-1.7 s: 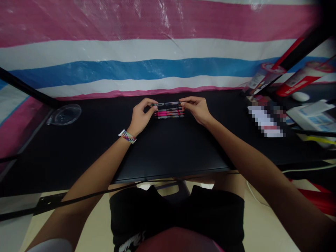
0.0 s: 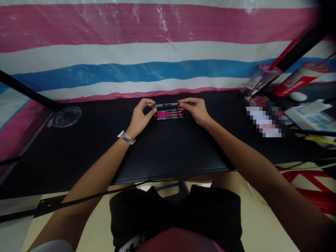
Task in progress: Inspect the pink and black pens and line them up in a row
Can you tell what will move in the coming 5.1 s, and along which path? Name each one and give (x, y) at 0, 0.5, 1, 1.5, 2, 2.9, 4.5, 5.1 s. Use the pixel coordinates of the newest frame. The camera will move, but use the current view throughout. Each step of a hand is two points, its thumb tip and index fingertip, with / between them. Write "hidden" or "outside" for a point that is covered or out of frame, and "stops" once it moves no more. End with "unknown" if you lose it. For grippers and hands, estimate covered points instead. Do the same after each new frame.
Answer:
black pen: (167, 105) (166, 106) (168, 106) (168, 105) (170, 103) (168, 105) (168, 108) (169, 112)
right hand: (179, 105)/(178, 102) (178, 106)/(177, 102) (178, 106)/(178, 103) (182, 103)/(175, 101) (185, 98)/(176, 99) (180, 103)/(178, 102) (183, 100)/(179, 96) (181, 108)/(176, 101)

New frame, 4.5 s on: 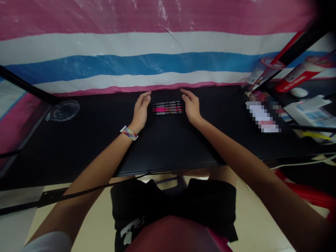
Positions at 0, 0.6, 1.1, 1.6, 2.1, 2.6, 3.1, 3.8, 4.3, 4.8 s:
black pen: (167, 103) (168, 107) (168, 113) stops
black pen: (167, 106) (169, 110) (168, 116) stops
pink pen: (167, 109) (169, 112) (168, 119) stops
pink pen: (167, 111) (169, 114) (168, 122) stops
black pen: (167, 113) (169, 117) (168, 125) (167, 125) (169, 127) (168, 99) (167, 100) (165, 98) (166, 95) (166, 98)
right hand: (183, 95)/(179, 90) (180, 103)/(176, 95) (179, 115)/(174, 112) (174, 129)/(168, 125) (175, 127)/(169, 128) (177, 95)/(175, 97) (174, 100)/(174, 98) (176, 98)/(176, 96) (181, 95)/(181, 92) (177, 99)/(177, 96)

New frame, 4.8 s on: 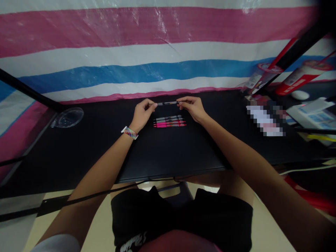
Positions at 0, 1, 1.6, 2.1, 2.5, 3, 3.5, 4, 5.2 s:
black pen: (167, 104) (168, 104) (167, 101) (167, 101) (167, 100) (168, 100) (169, 108) (170, 116) (167, 115)
left hand: (157, 103)/(155, 109) (159, 106)/(159, 106) (158, 104)/(159, 101) (159, 105)/(160, 101) (159, 105)/(160, 102) (159, 105)/(160, 102) (161, 109)/(162, 108) (163, 116)/(164, 116) (163, 108)/(163, 112)
right hand: (178, 104)/(177, 101) (178, 104)/(177, 102) (183, 97)/(175, 99) (183, 97)/(179, 94) (183, 98)/(180, 95) (183, 97)/(180, 96) (178, 108)/(176, 107) (179, 114)/(177, 116) (169, 126)/(164, 127)

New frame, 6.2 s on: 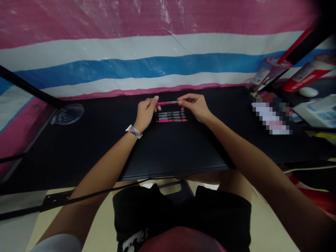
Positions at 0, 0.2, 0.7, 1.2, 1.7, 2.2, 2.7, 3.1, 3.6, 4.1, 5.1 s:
pink pen: (170, 103) (171, 101) (171, 100) (170, 97) (170, 100) (169, 101) (171, 102) (171, 100) (172, 97) stops
left hand: (160, 97)/(159, 109) (163, 99)/(161, 104) (162, 100)/(159, 103) (154, 93)/(153, 108) (161, 101)/(160, 103) (162, 103)/(160, 94) (162, 104)/(163, 102) (162, 103)/(163, 101) (162, 100)/(162, 99) (163, 101)/(163, 99) (164, 102)/(164, 99)
right hand: (177, 103)/(178, 101) (179, 100)/(180, 99) (181, 101)/(181, 97) (187, 96)/(187, 93) (181, 101)/(180, 98) (179, 102)/(179, 99) (179, 102)/(179, 99) (180, 102)/(180, 99) (188, 92)/(177, 95) (189, 91)/(179, 93) (190, 91)/(180, 92)

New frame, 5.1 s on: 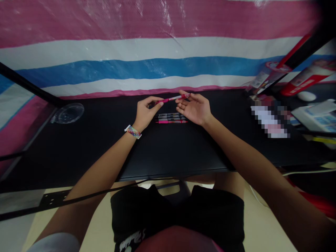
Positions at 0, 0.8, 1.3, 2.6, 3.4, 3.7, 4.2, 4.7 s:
pink pen: (172, 122) (172, 122) (172, 122) (171, 103) (170, 101) (170, 102) (170, 101) (170, 98)
pink pen: (174, 98) (171, 111) stops
left hand: (164, 103)/(164, 100) (163, 111)/(164, 111) (162, 110)/(165, 111) (163, 102)/(161, 106) (163, 101)/(160, 103) (160, 98)/(157, 107) (161, 100)/(159, 101) (155, 94)/(155, 106)
right hand: (190, 93)/(180, 94) (180, 111)/(176, 111) (179, 110)/(176, 112) (179, 103)/(178, 103) (180, 103)/(179, 99) (180, 103)/(179, 99) (180, 103)/(179, 99) (186, 98)/(186, 95)

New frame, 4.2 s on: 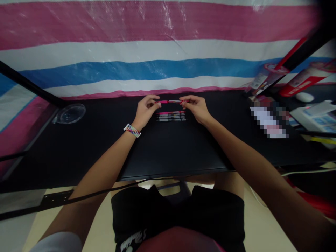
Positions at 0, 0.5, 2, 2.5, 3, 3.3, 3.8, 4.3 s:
left hand: (161, 101)/(160, 102) (155, 95)/(156, 107) (163, 103)/(163, 106) (163, 105)/(163, 103) (162, 103)/(161, 100) (163, 103)/(162, 100) (164, 104)/(163, 101) (165, 105)/(164, 102)
right hand: (180, 104)/(179, 99) (187, 99)/(186, 96) (180, 104)/(179, 101) (181, 104)/(179, 100) (190, 94)/(179, 96) (189, 96)/(180, 95) (191, 93)/(181, 93) (191, 93)/(183, 94)

